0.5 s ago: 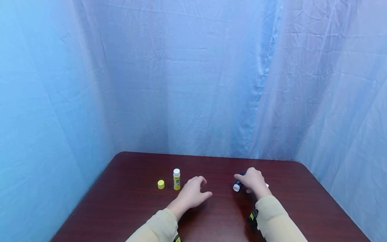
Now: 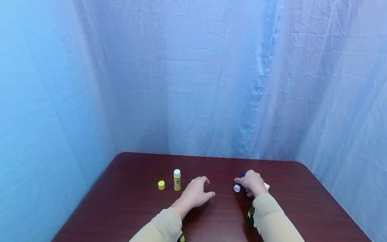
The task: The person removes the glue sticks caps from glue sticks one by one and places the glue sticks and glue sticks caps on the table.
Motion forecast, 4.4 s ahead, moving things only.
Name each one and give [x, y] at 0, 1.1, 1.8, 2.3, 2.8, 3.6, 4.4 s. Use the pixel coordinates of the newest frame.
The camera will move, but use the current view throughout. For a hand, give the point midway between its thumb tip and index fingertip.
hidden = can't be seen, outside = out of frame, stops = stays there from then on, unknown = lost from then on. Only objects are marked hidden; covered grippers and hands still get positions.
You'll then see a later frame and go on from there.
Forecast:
dark blue glue stick: [238, 186] [240, 185] [239, 180] [236, 179] [233, 181] [229, 188] [228, 188]
dark blue glue stick cap: [242, 175] [239, 175] [236, 169] [232, 167] [227, 169] [222, 176] [220, 178]
left hand: [213, 188] [214, 187] [216, 185] [216, 185] [214, 186] [208, 189] [200, 191]
right hand: [241, 182] [239, 182] [238, 179] [235, 178] [231, 179] [227, 187] [226, 188]

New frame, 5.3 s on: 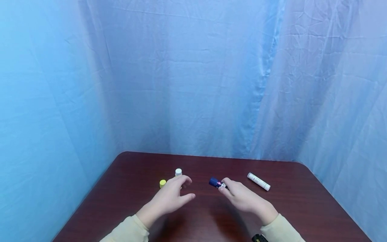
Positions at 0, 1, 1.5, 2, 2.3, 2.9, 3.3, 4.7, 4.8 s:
dark blue glue stick: [223, 186] [218, 187] [217, 189] [215, 190] [214, 191] [214, 194] [213, 197] stops
dark blue glue stick cap: [213, 182] [208, 183] [207, 185] [205, 187] [204, 188] [203, 193] [202, 196] hidden hidden
left hand: [194, 188] [187, 179] [190, 179] [198, 184] [203, 188] [206, 193] [205, 197] [202, 193] [202, 193]
right hand: [221, 188] [216, 192] [215, 193] [213, 195] [212, 196] [210, 199] [211, 203] stops

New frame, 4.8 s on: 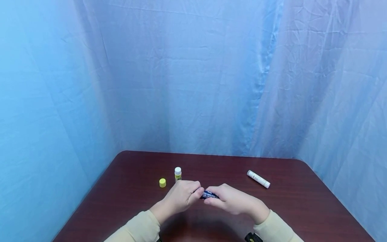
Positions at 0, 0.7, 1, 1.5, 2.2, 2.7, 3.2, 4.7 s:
right hand: [209, 201] [208, 200] [207, 198] [207, 197] [206, 192] [206, 197] [204, 201] unknown

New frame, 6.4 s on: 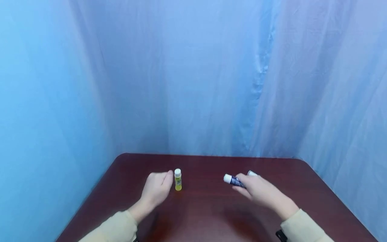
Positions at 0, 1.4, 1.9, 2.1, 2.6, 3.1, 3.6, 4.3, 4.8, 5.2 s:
dark blue glue stick: [236, 182] [225, 184] [222, 181] [221, 180] [218, 177] [212, 177] [205, 178] [200, 182] [195, 186] [193, 188]
dark blue glue stick cap: hidden hidden [174, 179] [173, 178] [170, 177] [166, 179] [162, 180] [159, 185] [158, 189] [158, 191]
left hand: [171, 176] [180, 181] [181, 175] [180, 176] [176, 176] [172, 177] [168, 179] [163, 186] [161, 191] [161, 193]
right hand: [234, 187] [226, 190] [221, 185] [220, 184] [215, 181] [210, 181] [203, 182] [198, 186] [194, 190] [191, 193]

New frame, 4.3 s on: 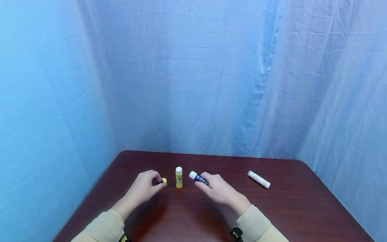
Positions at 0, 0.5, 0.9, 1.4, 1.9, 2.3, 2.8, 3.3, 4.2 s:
dark blue glue stick: [201, 179] [196, 183] [194, 186] [191, 188] [191, 189] [191, 189] [191, 188] [192, 183] [190, 176]
dark blue glue stick cap: [160, 182] [159, 186] [160, 188] [160, 191] [161, 192] [161, 193] [160, 193] stops
left hand: [164, 183] [162, 188] [162, 190] [162, 193] [162, 195] [162, 195] [163, 194] [165, 188] [167, 178]
right hand: [199, 183] [195, 188] [192, 190] [191, 193] [190, 194] [190, 194] [190, 192] [190, 189] [187, 180]

